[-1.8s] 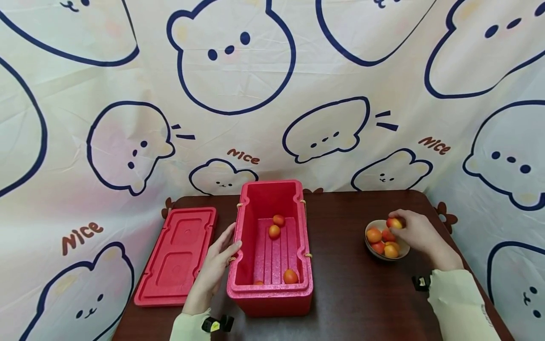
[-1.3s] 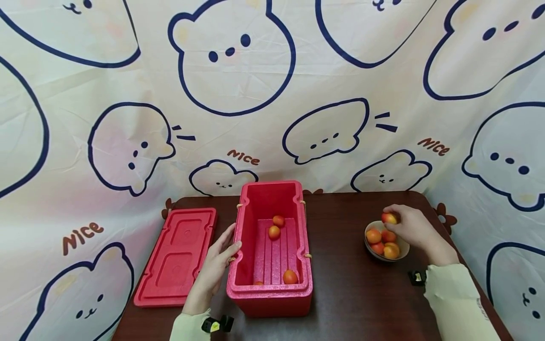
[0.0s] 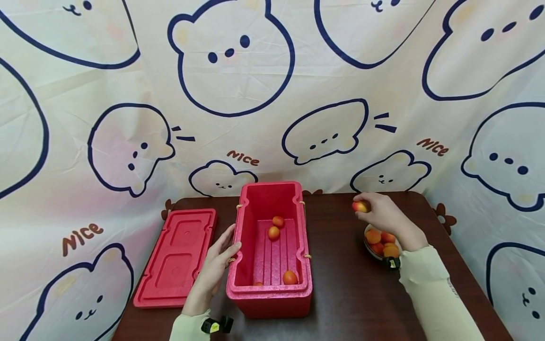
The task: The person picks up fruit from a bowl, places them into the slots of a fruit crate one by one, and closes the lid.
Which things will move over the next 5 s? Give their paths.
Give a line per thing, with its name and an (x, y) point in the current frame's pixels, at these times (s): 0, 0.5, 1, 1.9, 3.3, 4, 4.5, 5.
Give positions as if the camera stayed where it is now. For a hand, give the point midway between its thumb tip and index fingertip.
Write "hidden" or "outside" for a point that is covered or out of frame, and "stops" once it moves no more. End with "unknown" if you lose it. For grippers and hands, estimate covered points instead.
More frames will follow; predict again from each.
red-yellow small fruit: (360, 207) (350, 204) (342, 201) (325, 199) (302, 199) (293, 200) (286, 201) (279, 203)
right hand: (349, 207) (339, 205) (331, 202) (312, 203) (292, 203) (282, 204) (275, 206) (269, 209)

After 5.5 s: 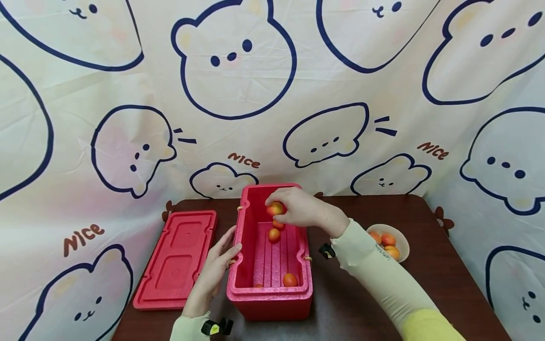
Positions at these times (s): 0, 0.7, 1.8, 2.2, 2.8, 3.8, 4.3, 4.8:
red-yellow small fruit: (275, 208) (271, 212) (289, 232) stops
right hand: (264, 215) (260, 218) (260, 219) (266, 216) (314, 199) (364, 226) (366, 237) (364, 240)

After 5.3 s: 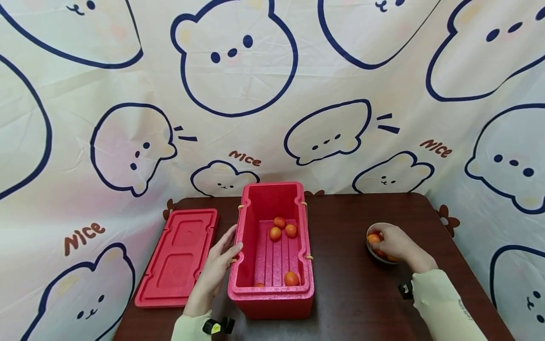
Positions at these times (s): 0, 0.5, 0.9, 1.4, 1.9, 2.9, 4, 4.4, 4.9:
small orange fruit: (374, 239) (376, 236) (378, 231) (374, 221) (365, 215) (342, 202) (309, 203) (301, 204) (291, 207)
right hand: (365, 241) (367, 236) (368, 231) (363, 222) (354, 216) (330, 205) (297, 208) (291, 210) (282, 212)

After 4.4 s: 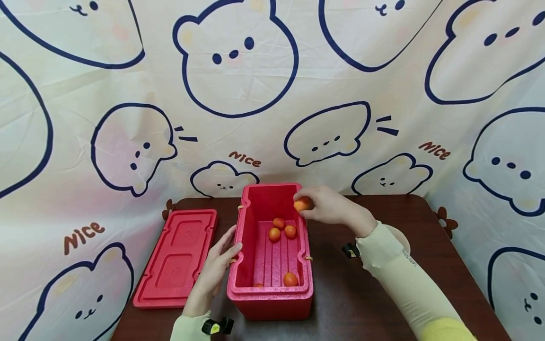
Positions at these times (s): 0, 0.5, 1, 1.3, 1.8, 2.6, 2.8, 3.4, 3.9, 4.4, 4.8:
small orange fruit: (301, 205) (291, 208) (285, 210) (280, 212) (275, 215) (268, 219) (266, 220) (261, 258) stops
right hand: (291, 210) (282, 213) (275, 216) (270, 217) (265, 219) (259, 224) (257, 225) (259, 227) (281, 217) (335, 206) (362, 216)

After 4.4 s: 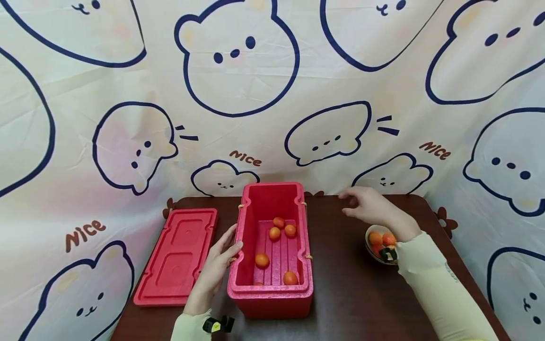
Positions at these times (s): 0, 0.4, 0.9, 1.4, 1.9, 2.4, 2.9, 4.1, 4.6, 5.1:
small orange fruit: (376, 238) (376, 238) (376, 238) (376, 238) (376, 238) (372, 238) (373, 239) (373, 229) (378, 218) (377, 216)
right hand: (335, 205) (362, 215) (372, 231) (368, 238) (368, 240) (366, 240) (365, 241) (365, 231) (369, 221) (368, 218)

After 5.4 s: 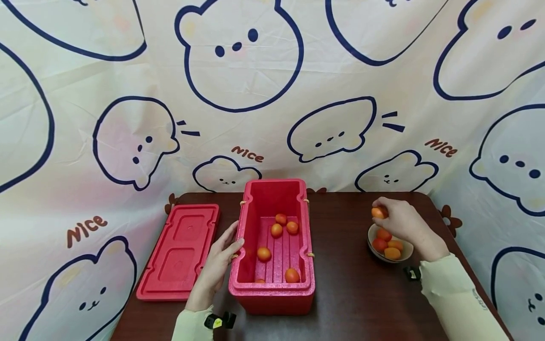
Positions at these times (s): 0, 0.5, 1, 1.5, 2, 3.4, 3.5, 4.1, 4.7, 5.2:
small orange fruit: (379, 212) (367, 208) (356, 203) (344, 198) (333, 196) (308, 193) (306, 193) (294, 196) (283, 201) (276, 205)
right hand: (368, 214) (356, 211) (346, 205) (333, 201) (321, 198) (296, 197) (294, 197) (283, 200) (272, 207) (266, 212)

